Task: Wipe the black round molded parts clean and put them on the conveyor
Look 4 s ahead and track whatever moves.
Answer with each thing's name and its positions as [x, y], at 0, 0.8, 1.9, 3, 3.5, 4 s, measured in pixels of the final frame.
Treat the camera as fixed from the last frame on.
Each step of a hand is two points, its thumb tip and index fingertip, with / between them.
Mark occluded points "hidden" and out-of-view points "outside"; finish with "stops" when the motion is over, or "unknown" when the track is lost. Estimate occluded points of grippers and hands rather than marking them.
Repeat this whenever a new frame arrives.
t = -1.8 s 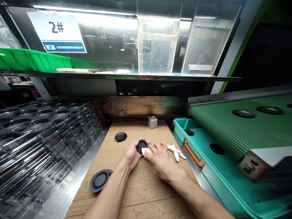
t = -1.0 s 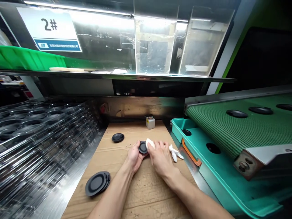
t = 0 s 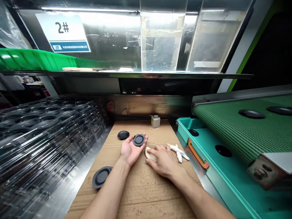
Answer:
black round molded part: [139, 140] [140, 142] [149, 143] [139, 153] [100, 181] [108, 158]
cream half-round sponge: [150, 154] [150, 160] hidden [150, 162] stops
left hand: [134, 138]/[140, 133] [136, 136]/[142, 134] [157, 148]/[144, 129] [142, 160]/[140, 148] [102, 191]/[107, 164] [113, 163]/[111, 145]
right hand: [148, 160]/[148, 155] [145, 167]/[150, 156] [149, 163]/[151, 160] [147, 167]/[151, 160] stops

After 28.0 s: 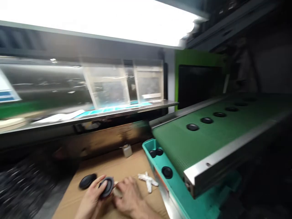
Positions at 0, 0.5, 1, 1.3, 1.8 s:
cream half-round sponge: [117, 190] [109, 188] [109, 183] [109, 191] [115, 182]
black round molded part: [106, 187] [111, 195] [113, 194] [111, 195] [113, 195]
left hand: [110, 185]/[106, 177] [101, 188]/[108, 184] stops
right hand: [115, 200]/[116, 192] [109, 200]/[106, 189] [107, 200]/[105, 190] [110, 205]/[106, 192] [115, 190]/[113, 181]

